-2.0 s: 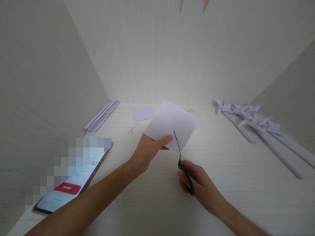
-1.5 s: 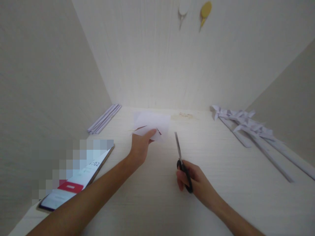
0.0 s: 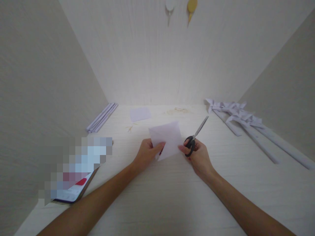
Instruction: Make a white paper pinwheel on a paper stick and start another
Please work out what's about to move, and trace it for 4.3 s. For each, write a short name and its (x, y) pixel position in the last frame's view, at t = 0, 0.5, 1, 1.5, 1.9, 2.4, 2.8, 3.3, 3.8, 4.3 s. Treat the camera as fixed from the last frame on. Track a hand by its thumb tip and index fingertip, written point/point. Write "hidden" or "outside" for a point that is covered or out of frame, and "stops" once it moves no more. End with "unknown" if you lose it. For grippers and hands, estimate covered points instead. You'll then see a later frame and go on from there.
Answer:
white paper square with diagonal slits: (166, 139) (163, 140) (165, 136) (160, 137) (157, 135) (158, 134) (159, 135) (161, 136) stops
black-handled scissors: (195, 136) (193, 137) (196, 138) (192, 142) (187, 144) stops
left hand: (166, 143)/(167, 145) (165, 143)/(164, 139) (171, 147)/(170, 147) (171, 148)/(169, 154) (167, 143)/(165, 149) (168, 145)/(165, 151) (168, 146)/(164, 151) (172, 147)/(167, 151) (171, 147)/(167, 150) (170, 147)/(167, 147)
right hand: (178, 146)/(186, 145) (177, 147)/(184, 146) (178, 145)/(186, 145) (173, 148)/(181, 150) (169, 156)/(177, 152) (169, 156)/(177, 151) (170, 157)/(177, 151) (169, 156)/(178, 151) (170, 154)/(178, 150) (170, 153)/(178, 150)

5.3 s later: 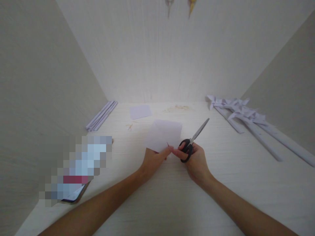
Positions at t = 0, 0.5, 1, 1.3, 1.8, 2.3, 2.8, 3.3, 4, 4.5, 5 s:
white paper square with diagonal slits: (163, 135) (145, 125) (146, 125) (146, 126) (146, 126) (147, 126) (147, 126) (147, 125) (146, 127) stops
black-handled scissors: (191, 140) (183, 141) (174, 156) stops
left hand: (173, 146)/(170, 151) (156, 131)/(156, 134) stops
right hand: (172, 151)/(180, 150) (178, 146)/(175, 152) (169, 164)/(180, 172) (168, 163)/(179, 172) (168, 164)/(180, 172) (168, 164)/(180, 172) (169, 164)/(181, 173) (168, 163)/(181, 171) stops

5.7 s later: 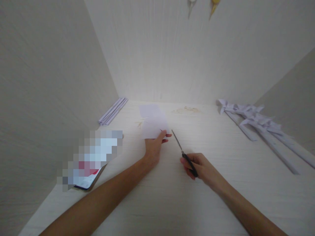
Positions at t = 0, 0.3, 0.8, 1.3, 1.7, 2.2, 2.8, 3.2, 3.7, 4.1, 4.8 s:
white paper square with diagonal slits: (155, 126) (166, 130) (174, 135) (174, 135) (173, 134) (173, 134) (177, 133) (181, 137) (177, 135) (176, 135) (171, 131)
black-handled scissors: (183, 153) (195, 142) (198, 142) (199, 144) (199, 144) (200, 143) (203, 142) (219, 139) (205, 139) (202, 140) (200, 148)
left hand: (167, 130)/(165, 130) (176, 137)/(173, 138) (183, 145)/(180, 146) (183, 144)/(181, 144) (182, 144)/(180, 144) (183, 144)/(180, 143) (171, 133)/(170, 135) (183, 144)/(181, 145) (181, 142)/(178, 143) (185, 147)/(181, 151) (181, 142)/(177, 149)
right hand: (178, 159)/(190, 171) (181, 152)/(184, 154) (184, 150)/(185, 157) (183, 150)/(184, 151) (184, 150)/(184, 152) (184, 149)/(184, 150) (187, 146)/(189, 148) (201, 139)/(202, 142) (189, 144)/(191, 147) (187, 147)/(189, 149) (180, 155)/(184, 154)

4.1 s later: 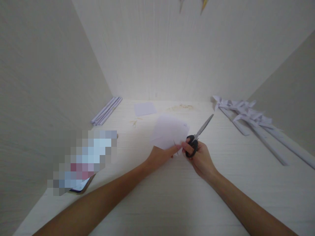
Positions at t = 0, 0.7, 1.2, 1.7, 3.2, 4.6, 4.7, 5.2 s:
white paper square with diagonal slits: (170, 132) (166, 128) (167, 129) (168, 130) (169, 131) (151, 126) stops
black-handled scissors: (196, 136) (194, 144) (194, 143) (195, 143) (195, 142) (182, 150) (182, 151) (182, 152)
left hand: (180, 144)/(176, 149) (176, 140)/(172, 147) (178, 140)/(174, 145) (179, 142)/(174, 146) (177, 141)/(176, 143) (164, 129)/(164, 133) stops
right hand: (181, 144)/(184, 146) (175, 152)/(179, 151) (175, 150)/(178, 148) (176, 149)/(179, 149) (176, 148)/(182, 149) (176, 157)/(188, 164) (176, 159)/(188, 166) (176, 160)/(190, 167)

